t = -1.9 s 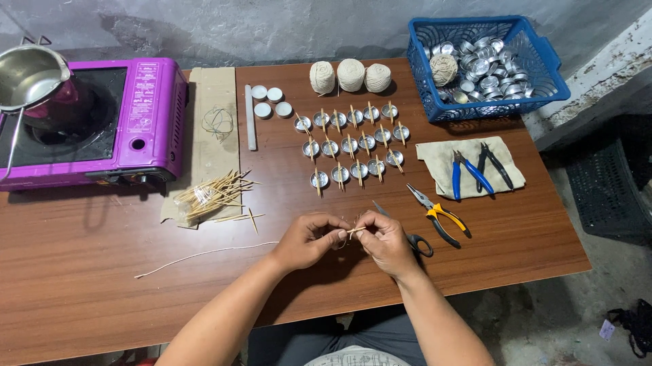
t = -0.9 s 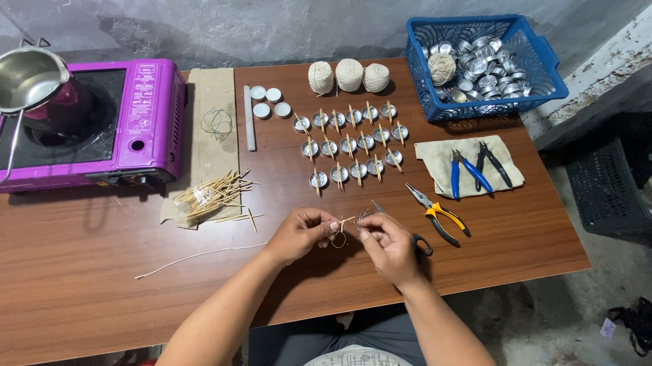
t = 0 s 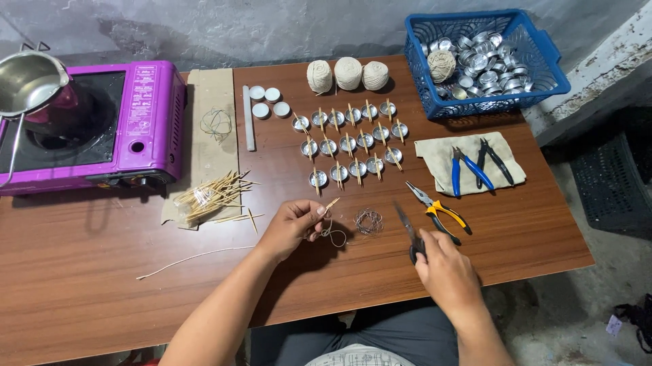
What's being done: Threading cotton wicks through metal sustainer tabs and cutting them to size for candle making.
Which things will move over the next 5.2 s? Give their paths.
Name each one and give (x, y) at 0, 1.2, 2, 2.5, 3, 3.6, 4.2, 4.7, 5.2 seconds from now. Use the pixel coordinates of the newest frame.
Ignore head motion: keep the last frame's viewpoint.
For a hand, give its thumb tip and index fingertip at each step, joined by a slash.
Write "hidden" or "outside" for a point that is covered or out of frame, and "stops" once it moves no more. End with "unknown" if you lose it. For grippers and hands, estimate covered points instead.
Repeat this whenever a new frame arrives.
wooden toothpick wick holder: (328, 207) (332, 213) (321, 205) (327, 212) (331, 216) (333, 214) (336, 220) stops
black-handled scissors: (414, 238) (365, 258) (376, 265) (411, 248) (406, 240) stops
yellow-handled needle-nose pliers: (434, 207) (434, 207) (434, 207) (434, 207) (432, 208) (431, 225) (371, 252) stops
left hand: (324, 212)/(327, 220) (329, 216)/(326, 228) (319, 209)/(322, 215) (326, 219)/(328, 217) (332, 220)/(332, 218) (332, 219)/(335, 219) (331, 227)/(335, 230) stops
right hand: (418, 258)/(421, 234) (382, 269)/(353, 270) (370, 280)/(376, 243) (416, 267)/(415, 259) (438, 230)/(441, 208) (446, 234)/(434, 227) (390, 259)/(373, 263) stops

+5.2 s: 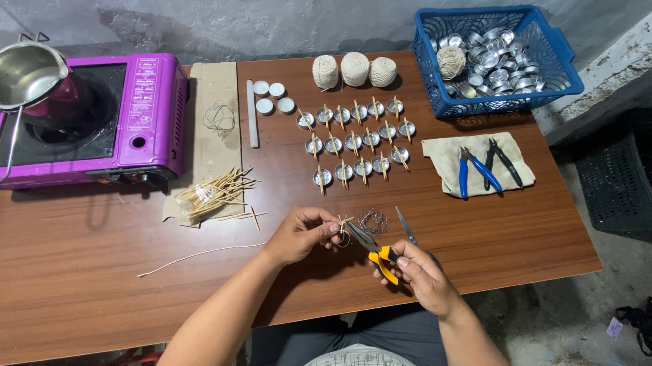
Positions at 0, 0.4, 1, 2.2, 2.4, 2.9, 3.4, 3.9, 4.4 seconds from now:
left hand: (337, 228)/(341, 230) (338, 229)/(342, 231) (337, 230)/(344, 229) (339, 227)/(346, 222) (342, 237)/(350, 224) (309, 213)/(347, 214) (313, 223)/(353, 230) (292, 226)/(344, 239) (288, 215)/(343, 224)
right hand: (398, 259)/(379, 261) (398, 258)/(380, 263) (391, 256)/(385, 268) (383, 255)/(376, 264) (392, 250)/(383, 255) (385, 263)/(374, 268) (392, 256)/(378, 255) (392, 252)/(385, 257) (386, 259)/(383, 265)

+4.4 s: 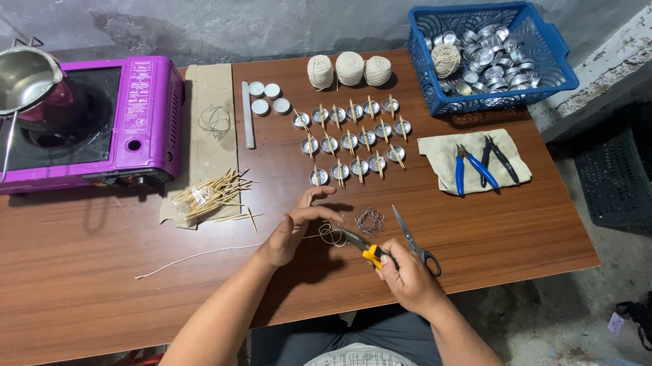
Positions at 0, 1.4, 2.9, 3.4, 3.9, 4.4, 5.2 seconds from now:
wooden toothpick wick holder: (334, 221) (330, 217) (344, 223) (350, 230) stops
yellow-handled needle-nose pliers: (372, 253) (368, 256) (438, 213) stops
left hand: (283, 216)/(339, 225) (330, 219)/(337, 214) (337, 232)/(334, 229) (345, 239)/(340, 234) (347, 239)/(342, 230) (343, 233)/(338, 224) (350, 240)/(345, 231)
right hand: (384, 258)/(381, 265) (382, 257)/(372, 269) (381, 251)/(377, 232) (352, 230)/(350, 219) (352, 231)/(351, 224) (353, 238)/(361, 218) (355, 225)/(357, 227)

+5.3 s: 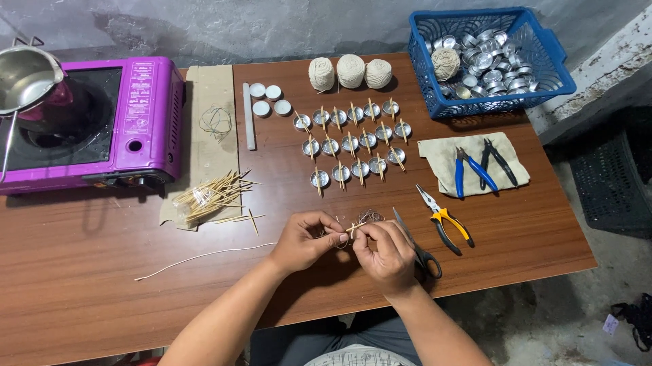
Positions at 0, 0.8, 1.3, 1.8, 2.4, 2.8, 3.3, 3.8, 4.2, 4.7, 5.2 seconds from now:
left hand: (350, 240)/(347, 230) (345, 236)/(345, 213) (349, 238)/(352, 235) (361, 257)/(358, 243) (351, 237)/(352, 229) (352, 238)/(352, 225) (353, 240)/(351, 229) (354, 239)/(351, 230) (347, 230)/(344, 223) (351, 234)/(348, 227) (344, 230)/(343, 224)
right hand: (360, 226)/(361, 230) (357, 244)/(357, 247) (353, 243)/(352, 246) (364, 230)/(364, 236) (362, 238)/(357, 233) (360, 238)/(357, 224) (357, 238)/(350, 223) (352, 242)/(346, 220) (343, 242)/(343, 233) (346, 241)/(346, 244) (363, 235)/(362, 232)

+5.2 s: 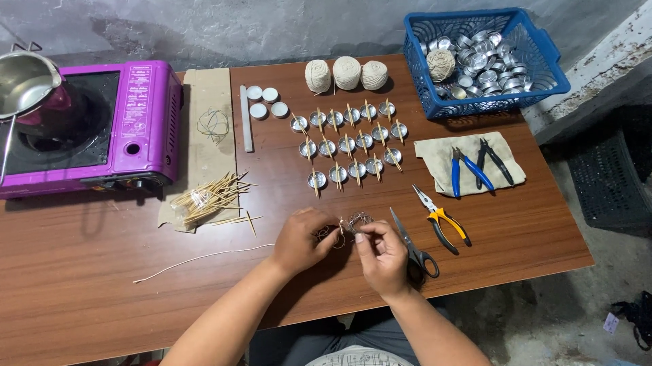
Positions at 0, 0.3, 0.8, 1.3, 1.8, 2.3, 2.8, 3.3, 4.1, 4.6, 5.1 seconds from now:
wooden toothpick wick holder: (341, 224) (340, 221) (338, 222) (338, 221) (337, 219) (328, 210) (317, 198) (318, 195) stops
left hand: (341, 230)/(340, 224) (334, 229)/(337, 223) (340, 227)/(340, 223) (339, 228)/(338, 221) (339, 225)/(338, 218) (326, 219)/(331, 209) (316, 204)/(316, 198) (317, 199)/(317, 197) stops
right hand: (360, 235)/(360, 232) (363, 234)/(364, 233) (345, 226)/(339, 219) (345, 226)/(339, 217) (345, 228)/(340, 214) (351, 237)/(350, 229) (476, 72)/(472, 64) (456, 80)/(474, 82) (493, 44)/(494, 49) (495, 68)/(494, 64) (479, 87)/(504, 78)

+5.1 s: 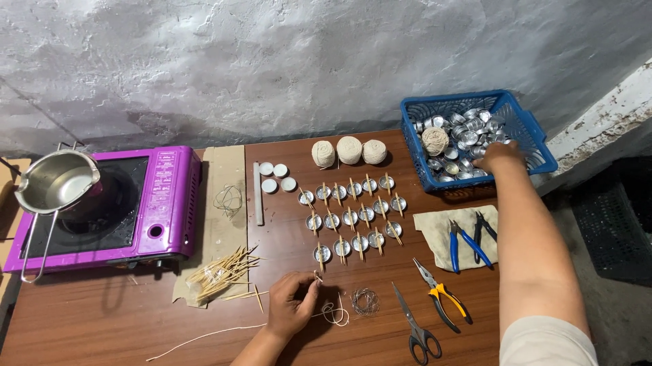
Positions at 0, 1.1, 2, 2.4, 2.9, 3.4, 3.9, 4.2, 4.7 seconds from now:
wooden toothpick wick holder: (318, 277) (317, 276) (317, 276) (318, 276) (318, 275) (318, 275) (330, 277) (344, 287) hidden
aluminium tealight cup: hidden (507, 115) (413, 229) stops
beige cloth: (458, 237) (458, 237) (458, 237) (458, 237) (477, 234) (485, 232) stops
left hand: (318, 281)/(318, 280) (318, 282)/(318, 279) (317, 282)/(317, 278) (318, 281)/(318, 278) (318, 281)/(318, 278) (318, 282)/(318, 277) (331, 285)/(332, 280) (345, 292)/(344, 287) (338, 291)/(335, 278)
right hand: (469, 162)/(492, 153) (502, 115)/(516, 110) (411, 221)/(409, 221) (410, 237)/(413, 214) (425, 233)/(419, 213) (439, 233)/(428, 211) (364, 290)/(355, 272) (353, 303)/(346, 308) (407, 255)/(402, 261)

